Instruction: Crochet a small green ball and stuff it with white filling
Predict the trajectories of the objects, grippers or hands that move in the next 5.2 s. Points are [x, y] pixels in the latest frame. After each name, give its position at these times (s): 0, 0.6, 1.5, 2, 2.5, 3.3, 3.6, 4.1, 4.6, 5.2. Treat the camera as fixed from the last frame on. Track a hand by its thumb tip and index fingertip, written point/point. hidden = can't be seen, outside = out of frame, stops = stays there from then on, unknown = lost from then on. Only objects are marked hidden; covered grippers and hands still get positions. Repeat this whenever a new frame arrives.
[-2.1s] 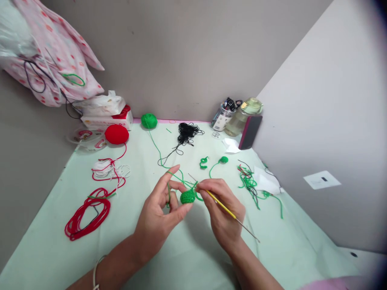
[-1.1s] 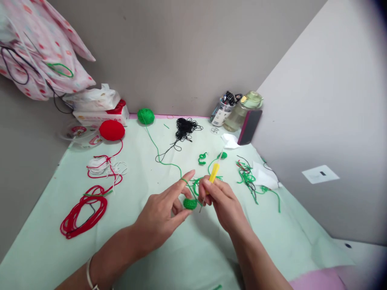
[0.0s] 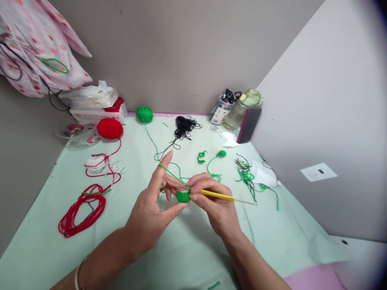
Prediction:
yellow-handled crochet hook: [216, 195] [217, 191] [206, 194] [206, 187] [200, 181] [202, 185] [201, 180] [203, 184] [207, 179] [207, 181]
left hand: [185, 197]/[163, 151] [191, 197]/[176, 160] [187, 188]/[178, 167] [187, 189]/[180, 169] [186, 184]/[182, 172] [192, 192]/[188, 177] [187, 185]/[188, 176] [192, 192]/[191, 183] [187, 189]/[189, 177] [189, 189]/[189, 176]
right hand: [189, 194]/[190, 194] [195, 191]/[197, 194] [183, 194]/[175, 189] [186, 187]/[183, 185] [187, 182]/[184, 181] [186, 187]/[183, 188] [191, 177]/[188, 174] [187, 185]/[186, 187] [195, 179]/[193, 178] [196, 182]/[195, 185]

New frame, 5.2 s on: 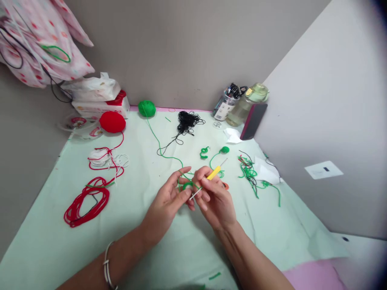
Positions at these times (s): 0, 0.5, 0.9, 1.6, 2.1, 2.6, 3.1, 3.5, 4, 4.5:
yellow-handled crochet hook: [212, 176] [212, 178] [207, 175] [215, 176] [218, 176] [225, 192] [223, 199] [237, 203] [236, 190] [228, 202]
small green crochet piece: [186, 187] [185, 188] [187, 186] [193, 192] [194, 190] [201, 186] [209, 216] [217, 225] [210, 188] [202, 188]
left hand: [193, 183]/[192, 170] [194, 186]/[192, 171] [195, 185]/[191, 170] [191, 193]/[203, 181] [192, 193]/[193, 165] [192, 188]/[177, 152] unknown
right hand: [201, 176]/[199, 180] [197, 181]/[194, 184] [195, 176]/[192, 175] [201, 169]/[205, 168] [211, 167]/[204, 169] [201, 185]/[199, 181] [209, 208]/[202, 213] [223, 219]/[212, 218] [211, 189]/[210, 181] [206, 187]/[197, 181]

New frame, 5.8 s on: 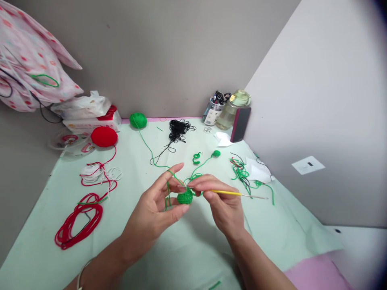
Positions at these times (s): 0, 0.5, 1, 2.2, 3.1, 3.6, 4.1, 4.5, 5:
yellow-handled crochet hook: [224, 193] [223, 179] [227, 179] [225, 192] [234, 226] [223, 179] [223, 201] [232, 198] [226, 177]
left hand: [188, 200]/[181, 166] [188, 204]/[190, 176] [187, 201]/[189, 176] [180, 200]/[185, 195] [188, 197]/[188, 173] [182, 200]/[186, 175] [188, 195]/[186, 169] [186, 193]/[193, 174] [185, 194]/[191, 177]
right hand: [204, 190]/[197, 189] [214, 181]/[205, 189] [213, 182]/[205, 188] [202, 194]/[192, 201] [205, 208]/[194, 202] [210, 182]/[203, 188] [199, 192]/[188, 191] [207, 191]/[198, 190] [214, 181]/[206, 186]

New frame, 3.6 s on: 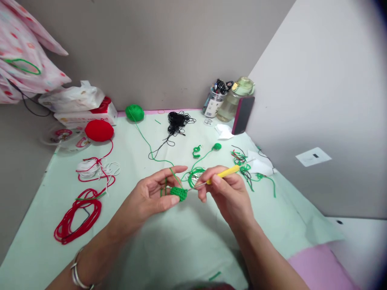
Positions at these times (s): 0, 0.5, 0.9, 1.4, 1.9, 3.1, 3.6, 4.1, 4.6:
yellow-handled crochet hook: [225, 173] [225, 197] [235, 194] [229, 172] [225, 175] [219, 236] [224, 173] [225, 190] [231, 171]
small green crochet piece: [179, 193] [187, 190] [187, 193] [184, 194] [184, 193] [186, 195] [182, 192] [191, 194] [181, 193]
left hand: [181, 196]/[185, 169] [188, 191]/[185, 163] [185, 189]/[192, 169] [184, 190]/[191, 172] [191, 194]/[188, 169] [190, 192]/[193, 173] [185, 193]/[185, 168] [190, 192]/[190, 170] [181, 187]/[189, 173]
right hand: [211, 177]/[203, 183] [199, 187]/[187, 187] [208, 187]/[198, 186] [215, 176]/[207, 181] [209, 179]/[200, 182] [197, 205]/[185, 204] [211, 177]/[202, 180] [202, 187]/[193, 184] [218, 173]/[210, 177]

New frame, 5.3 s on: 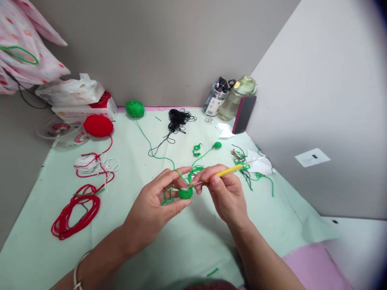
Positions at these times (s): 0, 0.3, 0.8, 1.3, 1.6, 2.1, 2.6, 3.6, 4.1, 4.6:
yellow-handled crochet hook: [226, 172] [231, 173] [230, 204] [231, 205] [221, 245] [236, 198] [233, 199] [235, 216] [230, 227] [234, 187]
small green crochet piece: [186, 193] [184, 194] [182, 192] [183, 192] [185, 189] [182, 187] [182, 188] [182, 187] [184, 192] [177, 191]
left hand: [192, 196]/[194, 182] [191, 196]/[195, 178] [188, 194]/[191, 173] [188, 196]/[193, 178] [191, 188]/[186, 169] [183, 191]/[188, 175] [186, 189]/[182, 164] [184, 188]/[177, 161] [188, 190]/[191, 168] [179, 194]/[186, 167]
right hand: [212, 176]/[201, 181] [215, 180]/[204, 185] [202, 197]/[189, 197] [202, 198]/[193, 200] [197, 202]/[186, 206] [211, 192]/[200, 190] [207, 192]/[196, 193] [207, 198]/[194, 195] [202, 204]/[188, 199] [212, 188]/[201, 187]

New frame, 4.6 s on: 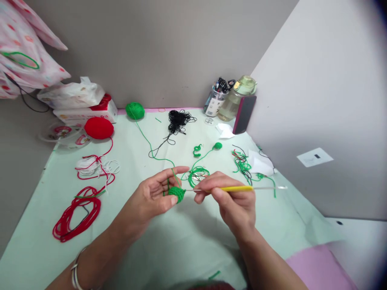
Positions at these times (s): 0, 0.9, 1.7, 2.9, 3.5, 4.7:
yellow-handled crochet hook: [234, 188] [210, 225] [240, 207] [227, 175] [220, 224] [224, 193]
small green crochet piece: [177, 193] [186, 192] [185, 193] [183, 196] [179, 190] [185, 191]
left hand: [179, 196]/[186, 169] [189, 196]/[190, 169] [186, 190]/[193, 172] [189, 199]/[193, 178] [187, 190]/[185, 172] [187, 193]/[185, 164]
right hand: [212, 189]/[201, 189] [197, 200]/[183, 194] [209, 193]/[199, 187] [214, 181]/[204, 186] [194, 198]/[184, 200] [200, 187]/[192, 186]

